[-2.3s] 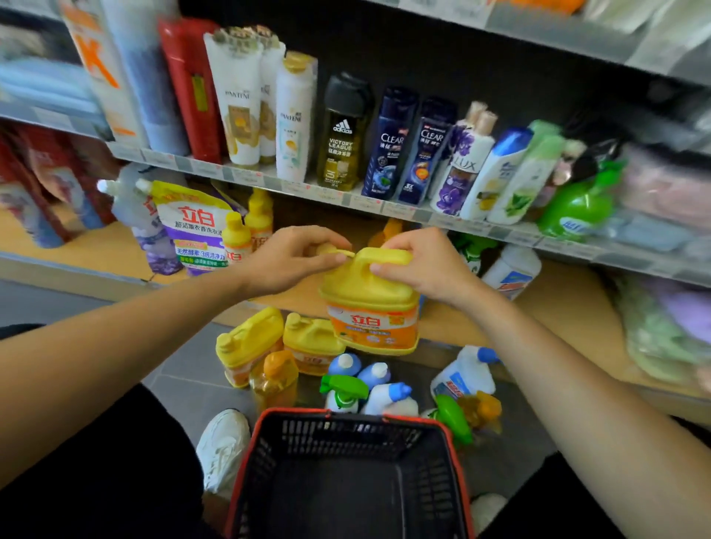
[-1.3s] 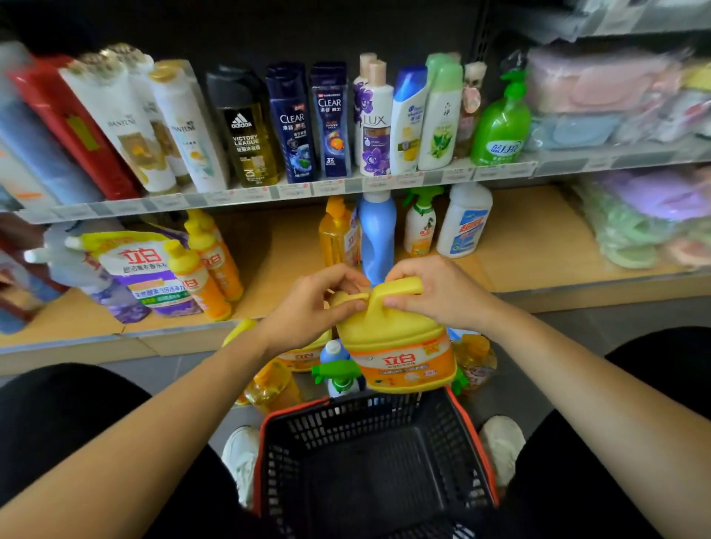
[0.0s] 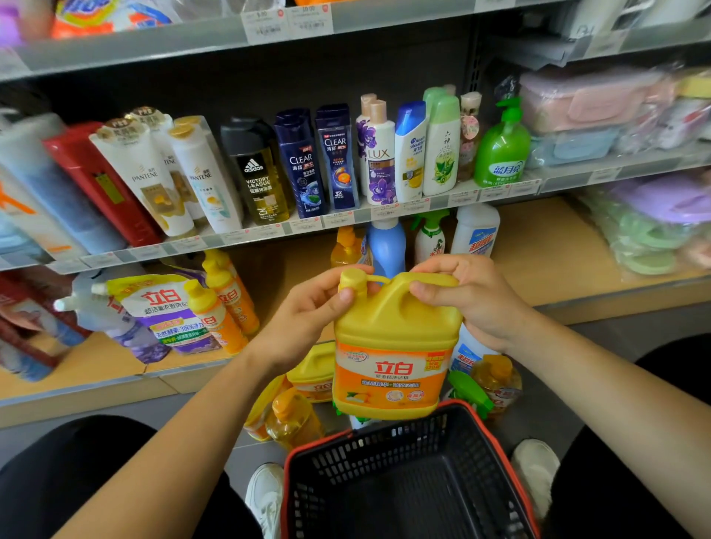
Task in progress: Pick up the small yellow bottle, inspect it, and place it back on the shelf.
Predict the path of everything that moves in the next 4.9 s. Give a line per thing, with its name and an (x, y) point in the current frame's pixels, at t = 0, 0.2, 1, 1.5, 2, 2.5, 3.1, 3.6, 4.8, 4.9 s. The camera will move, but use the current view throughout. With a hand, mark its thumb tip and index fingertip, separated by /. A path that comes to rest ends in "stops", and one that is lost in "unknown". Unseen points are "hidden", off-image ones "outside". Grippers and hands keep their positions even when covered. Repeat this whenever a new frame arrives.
large yellow detergent jug: (393, 348) (394, 350) (400, 332) (398, 287) (376, 277) (384, 317) (395, 314) (399, 297) (395, 306) (392, 306)
left hand: (353, 289)/(367, 272) (353, 301)/(360, 275) (365, 297)/(355, 267) (363, 335)/(355, 306) (344, 283)/(331, 262) (388, 344)/(375, 270) (392, 306)/(398, 274) (364, 279)/(365, 244) (361, 292)/(369, 260) (357, 290)/(363, 267)
right hand: (416, 288)/(408, 276) (410, 292)/(406, 278) (408, 286)/(404, 270) (454, 229)/(445, 225) (450, 243)/(441, 240) (390, 351)/(377, 281) (384, 338)/(386, 284) (396, 307)/(404, 267) (392, 319)/(400, 269) (390, 319)/(398, 270)

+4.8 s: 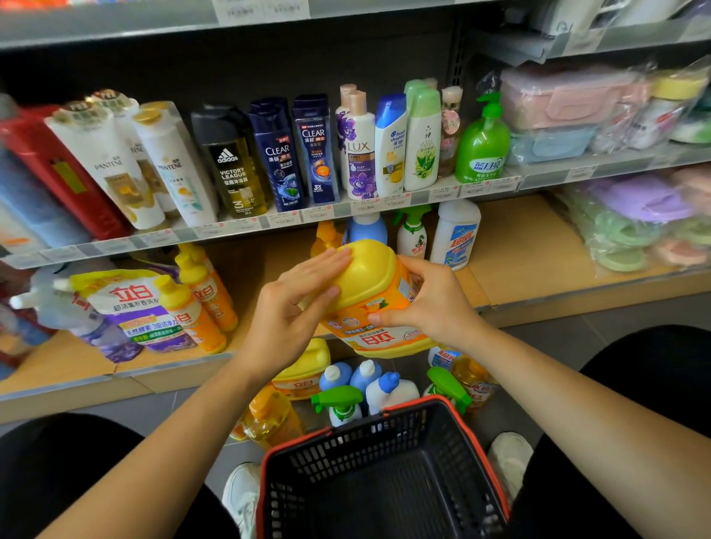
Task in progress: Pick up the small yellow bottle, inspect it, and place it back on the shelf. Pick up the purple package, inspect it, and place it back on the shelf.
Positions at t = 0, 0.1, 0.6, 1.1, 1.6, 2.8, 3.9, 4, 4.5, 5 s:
large yellow detergent jug: (371, 302) (369, 303) (367, 277) (346, 273) (356, 310) (395, 356) (385, 360) stops
small yellow bottle with orange label: (192, 315) (192, 315) (192, 315) (192, 315) (192, 315) (192, 315) (192, 315) (192, 315) (178, 326) (190, 321)
small yellow bottle with orange label: (209, 293) (209, 293) (209, 293) (209, 293) (209, 293) (209, 293) (209, 293) (209, 293) (202, 295) (252, 297)
left hand: (337, 288)/(345, 256) (333, 286)/(339, 262) (333, 312)/(334, 306) (319, 312)/(303, 302) (352, 316)/(325, 302) (399, 360)/(412, 340) (187, 302)/(135, 275) (193, 299)/(155, 266) (145, 301)/(134, 290) (169, 296)/(162, 286)
right hand: (369, 316)/(378, 265) (367, 316)/(376, 266) (381, 275)/(388, 243) (385, 261)/(394, 225) (403, 322)/(409, 321) (439, 390)/(436, 362) (261, 326)/(264, 299) (228, 312)/(230, 280) (179, 278)/(176, 259) (243, 267)/(236, 254)

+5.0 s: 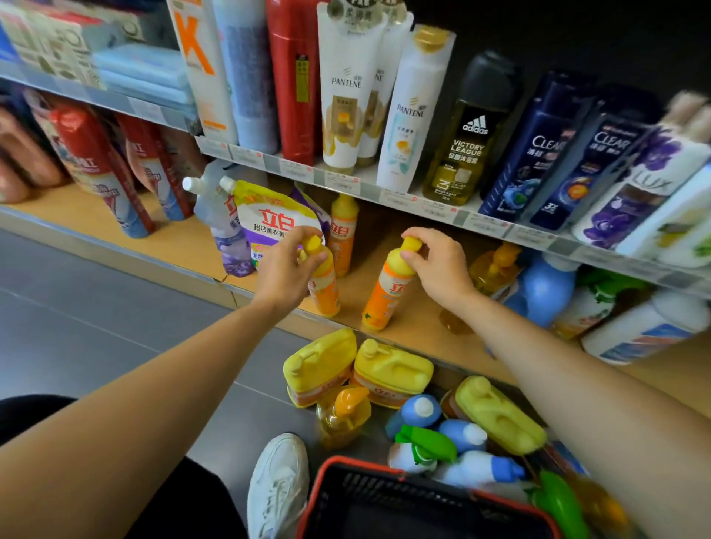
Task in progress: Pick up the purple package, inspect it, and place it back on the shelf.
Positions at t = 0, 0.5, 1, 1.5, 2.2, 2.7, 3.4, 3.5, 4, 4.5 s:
small yellow bottle with orange label: (321, 278) (377, 289) (444, 330) (508, 347) (498, 320) (506, 348) (549, 395) (549, 393) (546, 408) (529, 421)
small yellow bottle with orange label: (391, 286) (444, 306) (600, 371) stops
left hand: (324, 249)/(319, 234) (379, 241)/(378, 219) (428, 241)/(431, 233) (536, 311)/(531, 266) (513, 300)/(494, 244) (532, 290)/(519, 274) (584, 388)/(585, 337) (578, 388)/(591, 342) (565, 356)/(571, 317) (553, 323)/(573, 306)
right hand: (405, 252)/(403, 234) (443, 274)/(446, 251) (448, 409)/(455, 326) (546, 398)/(515, 357) (553, 384)/(515, 369) (501, 419)/(514, 364) (521, 408)/(542, 351) (519, 408)/(541, 349) (520, 407)/(543, 344) (527, 404)/(516, 357)

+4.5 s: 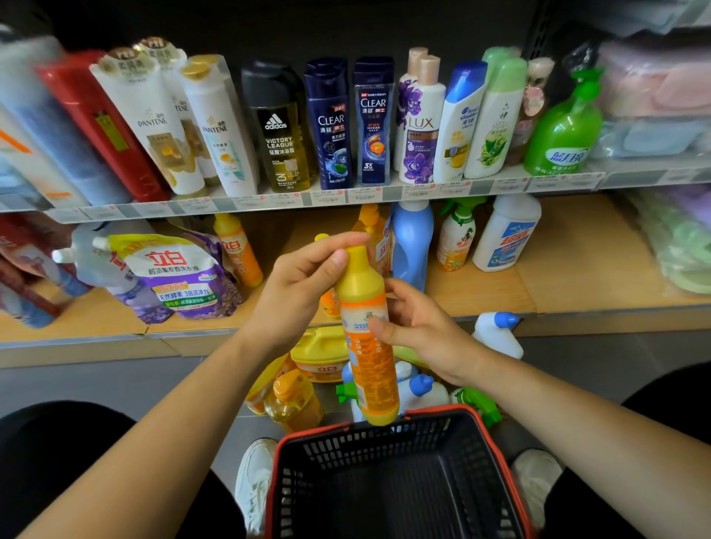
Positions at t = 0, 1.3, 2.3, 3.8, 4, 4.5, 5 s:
small yellow bottle with orange label: (368, 333) (398, 276) (367, 267) (370, 245) stops
small yellow bottle with orange label: (329, 289) (329, 289) (298, 257) (343, 256) (341, 262) (342, 261) (347, 249)
left hand: (344, 255)/(362, 237) (330, 269)/(333, 254) (319, 263)/(311, 249) (321, 234)/(324, 210) (316, 225)/(326, 206) (344, 240)/(357, 225) (349, 243)/(360, 221)
right hand: (365, 322)/(360, 291) (392, 279)/(397, 251) (364, 275)/(377, 253) (356, 322)/(368, 283) (356, 326)/(355, 292) (344, 303)/(345, 272) (348, 299)/(346, 267)

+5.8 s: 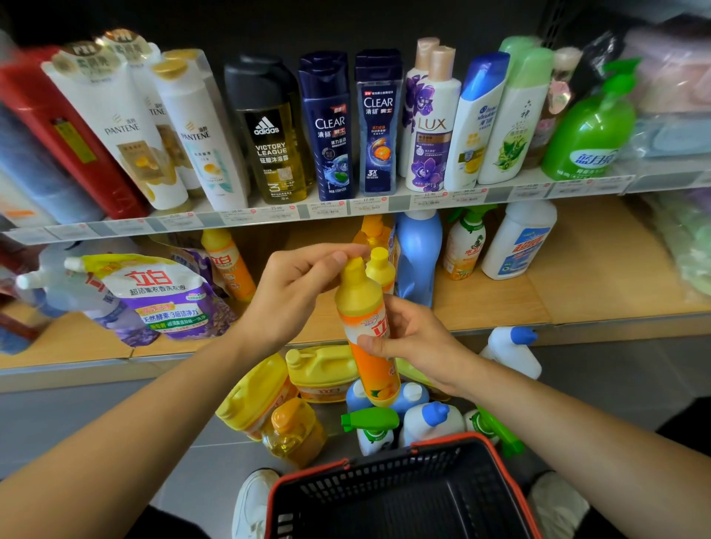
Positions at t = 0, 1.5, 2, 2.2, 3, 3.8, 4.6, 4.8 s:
small yellow bottle with orange label: (369, 332) (408, 333) (401, 345) (398, 344) (382, 360) (374, 286) (311, 294) (322, 290)
left hand: (342, 257)/(362, 246) (389, 307)/(392, 269) (375, 303)/(369, 290) (354, 282)/(365, 278) (346, 281)/(353, 292) (345, 337)/(339, 314) (335, 291)/(320, 273) (342, 289)/(326, 271)
right hand: (358, 337)/(355, 299) (382, 349)/(381, 297) (374, 346)/(371, 294) (376, 348)/(373, 299) (370, 367)/(362, 324) (404, 279)/(428, 237) (371, 288)/(362, 249) (370, 284)/(364, 248)

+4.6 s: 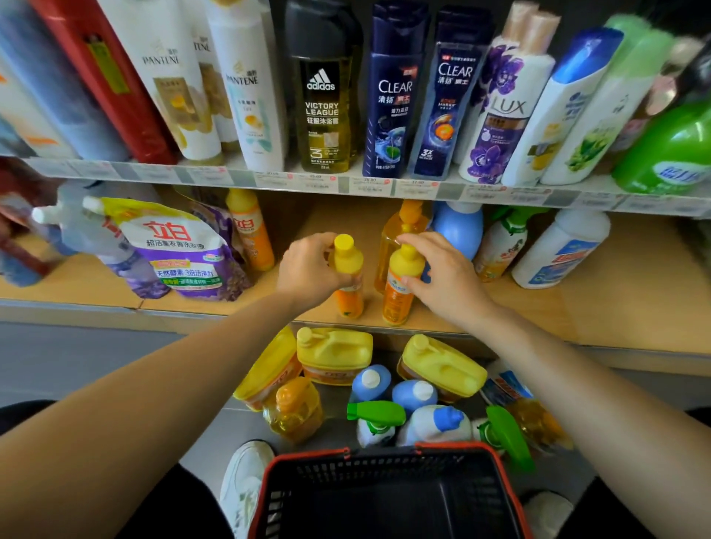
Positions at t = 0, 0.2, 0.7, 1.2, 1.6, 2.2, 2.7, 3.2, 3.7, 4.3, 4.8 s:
small yellow bottle with orange label: (348, 278) (358, 275) (362, 268) stops
small yellow bottle with orange label: (251, 229) (251, 229) (254, 219) (260, 227) (281, 241) (310, 269) (370, 336) (400, 347) (415, 344) (428, 333) (413, 340)
left hand: (362, 276)/(349, 253) (369, 274)/(354, 253) (281, 234)/(233, 203) (281, 221)/(232, 202) (292, 246)/(270, 226) (320, 268)/(295, 238) (355, 292)/(329, 264) (362, 260)/(371, 243) (351, 226)/(362, 189) (356, 230)/(346, 214) (368, 239)/(374, 214)
right hand: (402, 278)/(399, 235) (401, 274)/(400, 234) (358, 267)/(360, 216) (356, 273)/(353, 225) (359, 273)/(356, 224) (361, 271)/(361, 234) (356, 351)/(369, 314) (383, 339)/(379, 301) (398, 322)/(373, 301) (404, 318)/(394, 281) (400, 312)/(377, 302)

